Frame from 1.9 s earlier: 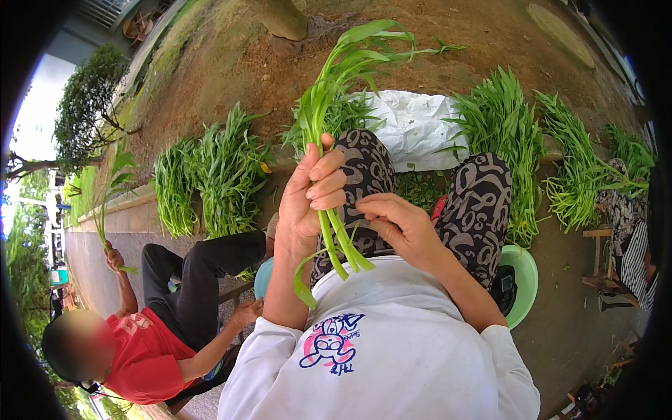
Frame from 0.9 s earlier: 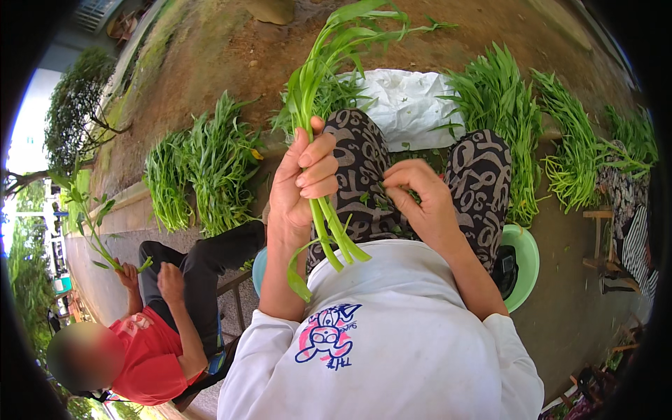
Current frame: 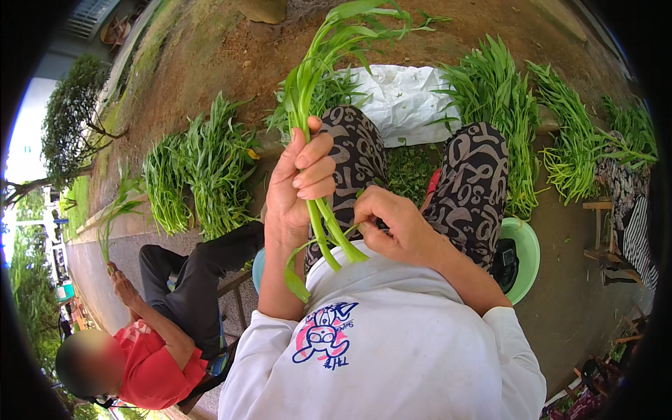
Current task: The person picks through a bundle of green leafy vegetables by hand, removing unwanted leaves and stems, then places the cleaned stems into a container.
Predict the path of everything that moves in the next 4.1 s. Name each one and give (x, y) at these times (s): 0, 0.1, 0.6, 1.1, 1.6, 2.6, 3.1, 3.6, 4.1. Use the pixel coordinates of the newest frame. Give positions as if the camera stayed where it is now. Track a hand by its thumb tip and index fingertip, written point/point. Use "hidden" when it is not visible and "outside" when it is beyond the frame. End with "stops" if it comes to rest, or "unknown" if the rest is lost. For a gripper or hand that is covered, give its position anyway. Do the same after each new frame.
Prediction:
bunch of water spinach stems: (303, 126) (303, 126) (302, 125) (304, 127) (305, 126) (303, 126) (307, 123) (264, 122) (265, 126)
left hand: (294, 132)/(313, 125) (292, 131)/(312, 124) (292, 132)/(312, 123) (294, 130)/(314, 121) (295, 132)/(317, 124) (293, 127)/(316, 115) (298, 125)/(318, 114) (260, 126)/(274, 115) (262, 133)/(276, 121)
right hand: (365, 227)/(362, 220) (366, 226)/(365, 219) (385, 193)/(385, 184) (358, 226)/(355, 220) (363, 226)/(362, 221) (358, 225)/(363, 223) (370, 223)/(367, 219) (411, 167)/(411, 156) (395, 198)/(391, 193)

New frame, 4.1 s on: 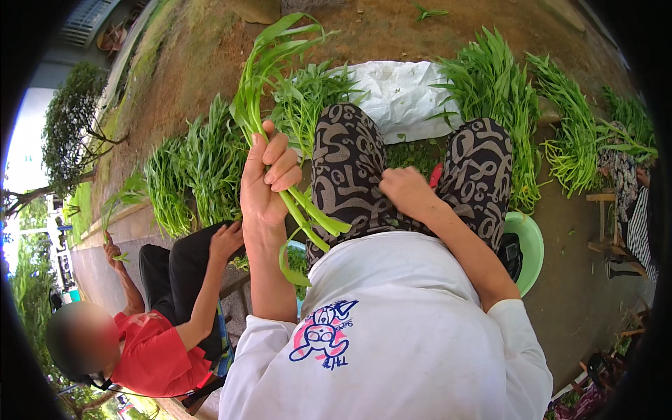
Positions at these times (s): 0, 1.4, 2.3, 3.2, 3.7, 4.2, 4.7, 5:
bunch of water spinach stems: (257, 130) (269, 129) (271, 141) (263, 139) (262, 136) (255, 138) (260, 136) (262, 135)
left hand: (255, 137)/(268, 125) (277, 131)/(291, 115) (287, 145)/(294, 122) (290, 147)/(286, 124) (292, 146)/(283, 122) (290, 146)/(277, 123) (296, 145)/(282, 122) (299, 147)/(284, 123)
right hand: (393, 195)/(389, 190) (385, 171)/(380, 162) (359, 216)/(360, 211) (373, 197)/(371, 194) (380, 181)/(379, 181) (394, 174)/(390, 165) (378, 189)/(372, 180) (380, 186)/(376, 177)

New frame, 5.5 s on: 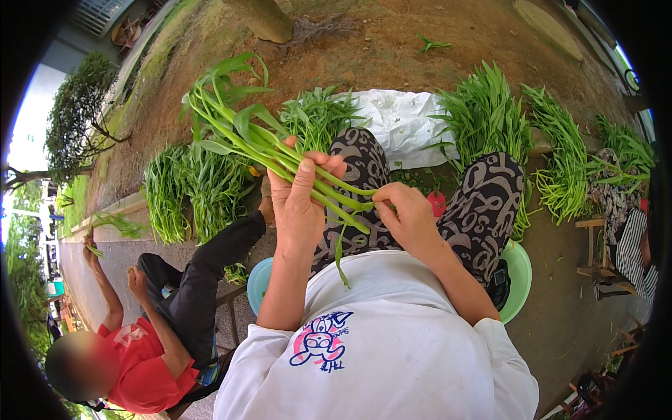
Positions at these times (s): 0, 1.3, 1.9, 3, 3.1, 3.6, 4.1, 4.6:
bunch of water spinach stems: (272, 150) (269, 151) (259, 155) (276, 155) (274, 154) (267, 152) (266, 151) (277, 133)
left hand: (304, 162)/(294, 138) (304, 164)/(290, 139) (284, 159)/(271, 139) (305, 167)/(295, 137) (306, 169)/(295, 139) (312, 166)/(299, 149) (330, 168)/(313, 154) (322, 162)/(315, 148)
right hand: (380, 204)/(382, 199) (374, 210)/(371, 203) (401, 184)/(409, 173) (373, 206)/(364, 209) (373, 206)/(363, 213) (364, 216)/(367, 197) (361, 218)/(364, 211) (377, 210)/(378, 202)

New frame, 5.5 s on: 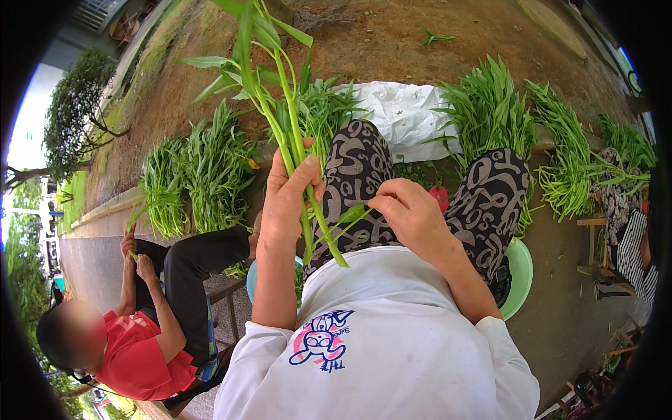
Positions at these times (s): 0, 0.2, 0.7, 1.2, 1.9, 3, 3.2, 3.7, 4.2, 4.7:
bunch of water spinach stems: (286, 131) (287, 131) (290, 132) (293, 132) (297, 133) (297, 132) (297, 132) (296, 133) (298, 134) (304, 134)
left hand: (315, 157)/(315, 143) (314, 158)/(315, 144) (315, 157)/(316, 143) (319, 159)/(318, 143) (323, 161)/(323, 143) (324, 159)/(323, 143) (324, 159)/(322, 143) (322, 159)/(321, 142) (324, 158)/(322, 142) (328, 160)/(326, 144)
right hand: (384, 212)/(379, 204) (384, 212)/(381, 204) (384, 211)/(381, 204) (391, 199)/(387, 190) (378, 215)/(378, 208) (374, 220)/(369, 209) (373, 217)/(371, 209) (383, 211)/(384, 203) (371, 226)/(364, 219) (369, 223)/(367, 217)

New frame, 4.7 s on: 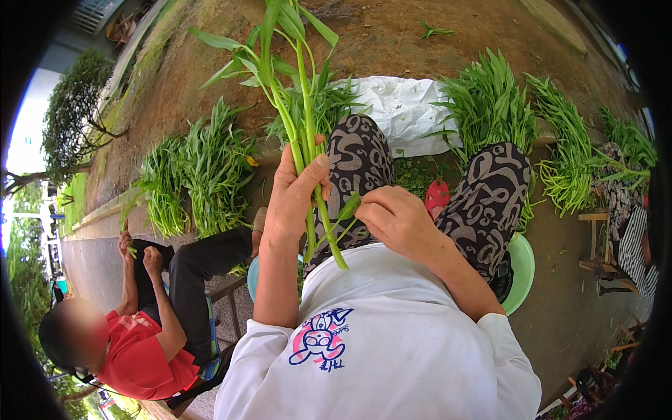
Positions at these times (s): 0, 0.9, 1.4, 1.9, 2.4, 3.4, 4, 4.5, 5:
right hand: (368, 220)/(365, 214) (380, 210)/(381, 204) (366, 228)/(355, 219) (368, 223)/(366, 219) (384, 204)/(386, 198) (363, 227)/(356, 219) (365, 222)/(366, 217) (372, 223)/(371, 218) (388, 207)/(388, 200)

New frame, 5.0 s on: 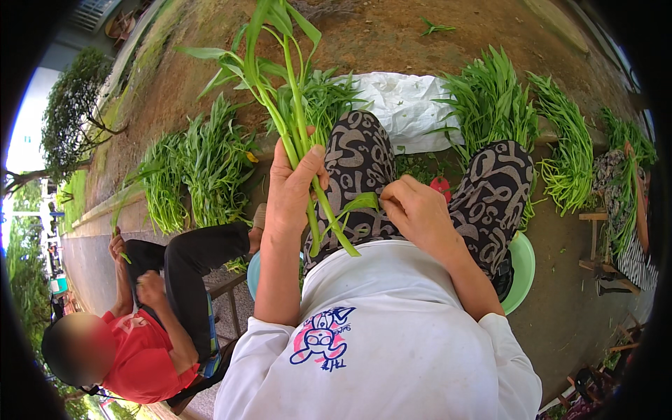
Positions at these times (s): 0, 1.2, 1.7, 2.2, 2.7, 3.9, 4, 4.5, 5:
bunch of water spinach stems: (290, 125) (298, 126) (287, 124) (276, 125) (283, 122) (276, 121) (275, 120) (280, 123) (303, 126)
left hand: (319, 147)/(314, 129) (327, 149)/(322, 133) (317, 144)/(312, 128) (305, 144)/(301, 129) (313, 143)/(307, 128) (309, 140)/(303, 122) (307, 140)/(301, 122) (307, 142)/(302, 126) (323, 154)/(317, 134)
right hand: (390, 204)/(390, 198) (366, 226)/(365, 220) (370, 220)/(366, 216) (390, 191)/(394, 182) (365, 227)/(357, 218) (373, 213)/(372, 206) (376, 208)/(377, 200) (385, 194)/(377, 179) (388, 193)/(382, 180)

